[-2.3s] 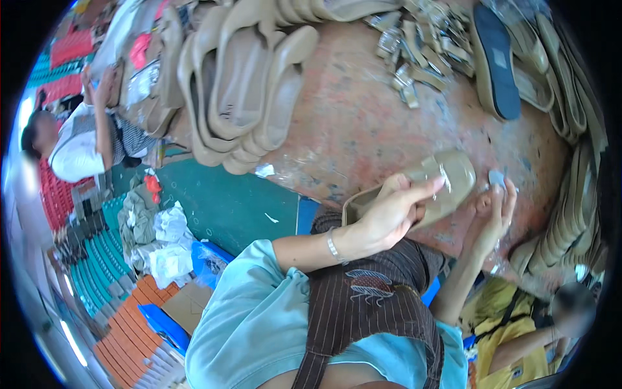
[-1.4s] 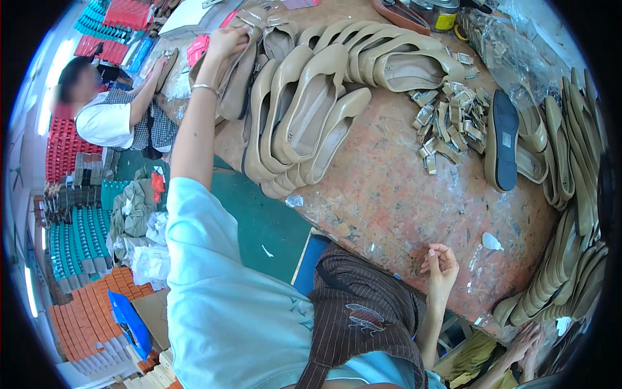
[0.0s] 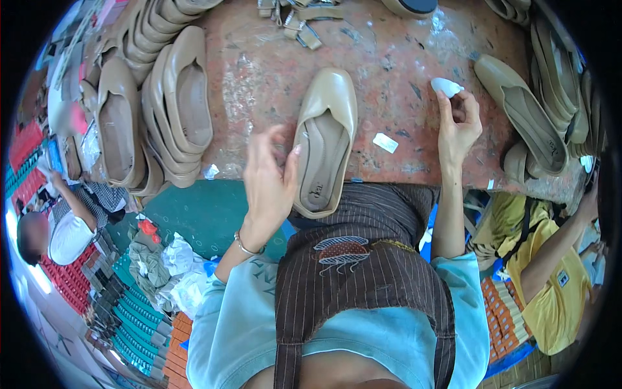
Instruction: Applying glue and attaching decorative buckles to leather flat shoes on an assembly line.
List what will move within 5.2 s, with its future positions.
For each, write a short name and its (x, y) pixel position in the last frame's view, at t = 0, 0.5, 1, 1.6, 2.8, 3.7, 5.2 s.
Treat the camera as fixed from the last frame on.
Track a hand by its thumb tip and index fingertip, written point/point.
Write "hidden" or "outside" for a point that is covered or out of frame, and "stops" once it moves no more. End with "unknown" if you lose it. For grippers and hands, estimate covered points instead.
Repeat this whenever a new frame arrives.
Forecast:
small white glue bottle: (446, 88) (377, 111) (363, 102) (357, 101) (426, 72) stops
beige flat shoe: (326, 141) (327, 136) (328, 133) (329, 135) (329, 134) (327, 136) (71, 103)
beige bow with rhinestone buckle: hidden hidden (304, 34) (304, 34) (302, 30) (333, 93) hidden
left hand: (295, 149)/(291, 136) (331, 119)/(331, 104) (346, 115)/(341, 104) (350, 115)/(348, 101) (342, 115)/(329, 118) (336, 117)/(339, 100) (63, 73)/(59, 75)
right hand: (440, 93)/(450, 91) (377, 122)/(385, 108) (372, 115)/(377, 103) (370, 112)/(374, 103) (319, 37)/(324, 26) (350, 91)/(348, 85) (433, 109)/(450, 83)

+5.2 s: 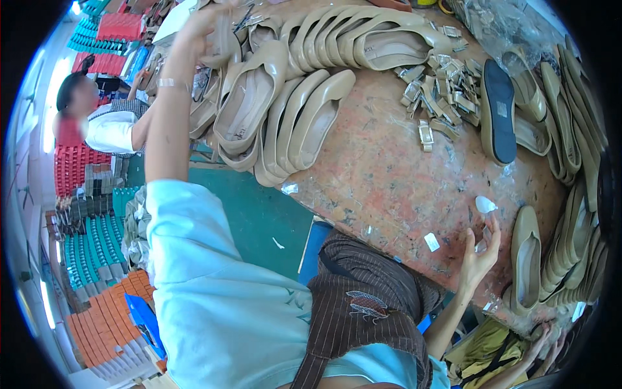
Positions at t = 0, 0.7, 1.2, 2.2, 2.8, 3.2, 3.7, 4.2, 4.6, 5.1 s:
small white glue bottle: (485, 204) (485, 204) (464, 234) (448, 222) (447, 223) (446, 223) (451, 228) (474, 227) (488, 202) (481, 204)
beige flat shoe: (251, 97) (273, 68) (415, 230) (412, 228) (411, 230) (411, 229) (410, 231) (411, 232) (413, 233) (409, 236)
left hand: (241, 11)/(227, 6) (243, 69)/(247, 53) (385, 238)/(391, 220) (431, 224)/(435, 215) (429, 225)/(434, 216) (433, 220)/(438, 215) (431, 222)/(436, 215) (430, 225)/(432, 215) (431, 224)/(432, 217) (430, 224)/(436, 219)
right hand: (474, 231)/(494, 217) (475, 209)/(488, 205) (457, 236)/(464, 229) (444, 231)/(452, 221) (445, 231)/(452, 223) (444, 230)/(451, 224) (448, 233)/(455, 228) (469, 228)/(473, 223) (479, 205)/(490, 197) (432, 147)/(442, 141)

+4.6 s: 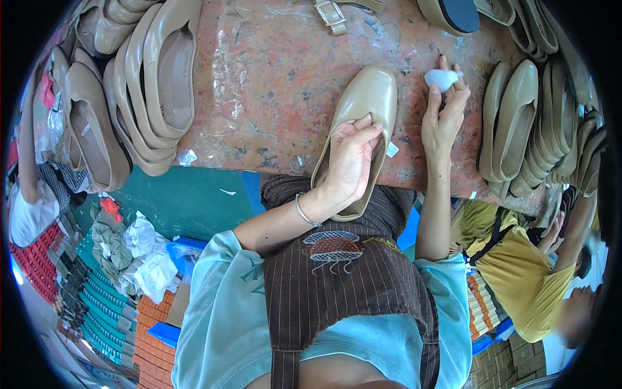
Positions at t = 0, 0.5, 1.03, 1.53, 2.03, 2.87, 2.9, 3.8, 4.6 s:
small white glue bottle: (441, 79) (438, 86) (438, 86) (438, 86) (438, 86) (438, 86) (438, 86) (440, 110) (418, 125)
beige flat shoe: (357, 141) (352, 145) (354, 143) (354, 143) (350, 143) (78, 61) (81, 58) hidden hidden
beige flat shoe: (96, 126) (96, 126) (96, 126) (96, 126) (96, 126) (96, 126) (96, 126) (344, 135) (347, 129)
beige bow with rhinestone buckle: (330, 15) (330, 15) (376, 100) (370, 100) (364, 97) hidden hidden hidden hidden
left hand: (376, 127)/(375, 117) (375, 126)/(381, 118) (371, 128)/(382, 107) (368, 128)/(378, 109) (371, 96)/(380, 92) unknown
right hand: (432, 84)/(444, 72) (342, 28)/(355, 15) (387, 119)/(392, 92) (383, 117)/(385, 89) (383, 115)/(382, 89) (402, 139)/(400, 122) (402, 140)/(401, 125) (426, 106)/(435, 102) (404, 131)/(415, 116)

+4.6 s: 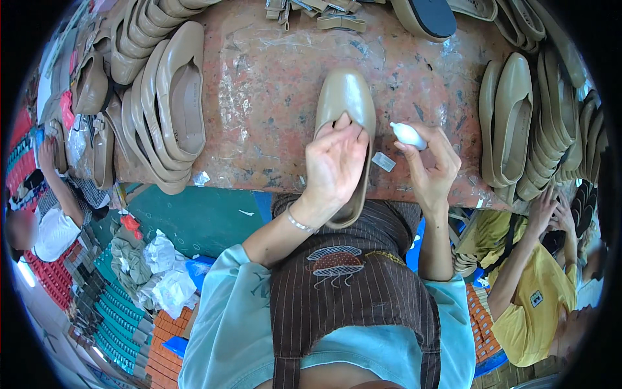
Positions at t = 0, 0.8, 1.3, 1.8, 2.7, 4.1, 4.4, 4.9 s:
small white glue bottle: (408, 135) (371, 141) (368, 138) (367, 139) (441, 101) stops
beige flat shoe: (344, 146) (336, 164) (336, 164) (336, 165) (337, 166) stops
beige bow with rhinestone buckle: (341, 22) (341, 22) (341, 22) (341, 22) (341, 22) (342, 124) (343, 122) (348, 122)
left hand: (343, 132)/(335, 126) (344, 150)/(343, 144) (345, 150)/(343, 146) (345, 150)/(344, 146) (340, 146)/(338, 145) (332, 141)/(348, 124) (333, 135)/(350, 120) (337, 120)/(350, 116)
right hand: (398, 144)/(407, 127) (376, 150)/(380, 135) (375, 147)/(380, 137) (374, 148)/(381, 142) (452, 132)/(476, 121) (366, 138)/(358, 118) (366, 145)/(355, 125) (364, 149)/(353, 128)

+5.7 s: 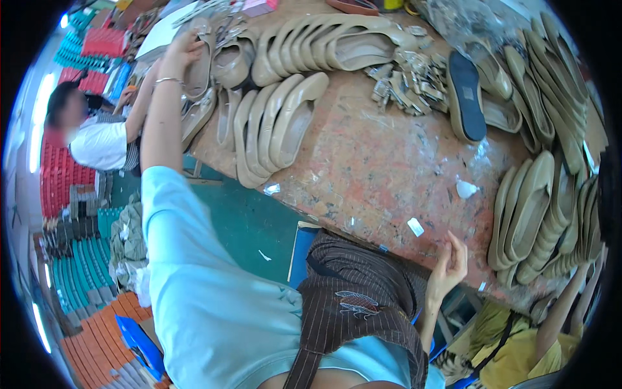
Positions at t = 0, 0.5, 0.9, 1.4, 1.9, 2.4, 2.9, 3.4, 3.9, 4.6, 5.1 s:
small white glue bottle: (466, 189) (466, 189) (466, 189) (466, 189) (466, 189) (466, 189) (466, 189) (470, 192) (439, 209) (425, 208) (424, 208)
beige flat shoe: (466, 96) (466, 96) (466, 96) (466, 96) (469, 101) (469, 104) (387, 228) (390, 225) stops
nested stack of beige shoes: (513, 213) (513, 213) (521, 215) (527, 225) (253, 77) stops
beige flat shoe: (530, 206) (530, 206) (534, 215) (549, 225) (275, 77) (286, 88) stops
left hand: (205, 26)/(208, 34) (229, 108)/(213, 93) (285, 107)/(256, 80) (456, 292)/(476, 203) (256, 100)/(213, 64) (305, 114)/(289, 76) (381, 224)/(385, 206) (400, 232)/(401, 212) (400, 205)/(400, 201) (402, 212)/(405, 206) (403, 213)/(406, 207)
right hand: (450, 246)/(450, 236) (508, 255)/(533, 259) (493, 251)/(518, 256) (467, 274)/(503, 305) (490, 125)/(498, 125) (462, 109)/(467, 97) (466, 225)/(483, 217) (462, 195)/(471, 191) (434, 219)/(441, 206) (423, 219)/(431, 210) (423, 218)/(430, 210)

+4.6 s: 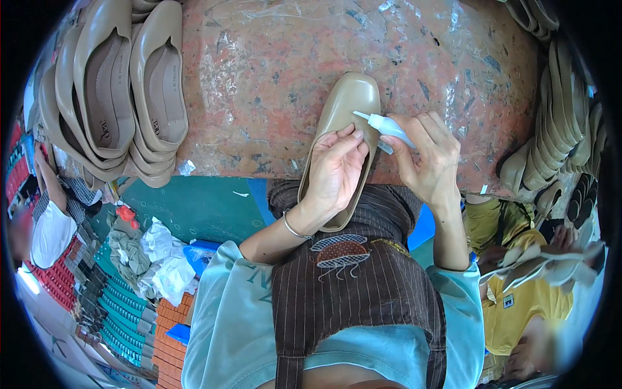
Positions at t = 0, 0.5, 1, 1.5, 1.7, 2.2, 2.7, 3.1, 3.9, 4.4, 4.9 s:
small white glue bottle: (387, 126) (385, 128) (387, 127) (387, 128) (400, 129) (471, 95) stops
beige flat shoe: (341, 151) (341, 150) (343, 149) (342, 150) (340, 150) (343, 151) (345, 154) (340, 152) (334, 152) (26, 198) (33, 133)
beige bow with rhinestone buckle: hidden hidden hidden hidden hidden hidden outside (384, 88) (355, 106) hidden hidden
left hand: (353, 134)/(354, 124) (355, 135)/(356, 125) (356, 133)/(358, 123) (356, 133)/(356, 123) (355, 134)/(353, 126) (356, 134)/(352, 132) (355, 128)/(353, 126) (334, 124)/(352, 113) (350, 106)/(361, 98) unknown
right hand: (389, 136)/(397, 121) (388, 136)/(395, 123) (390, 137)/(397, 126) (389, 137)/(396, 126) (402, 139)/(409, 126) (459, 101)/(474, 88) outside (394, 91)/(393, 80) (371, 110)/(388, 111) (413, 114)/(413, 109) (408, 133)/(409, 129)

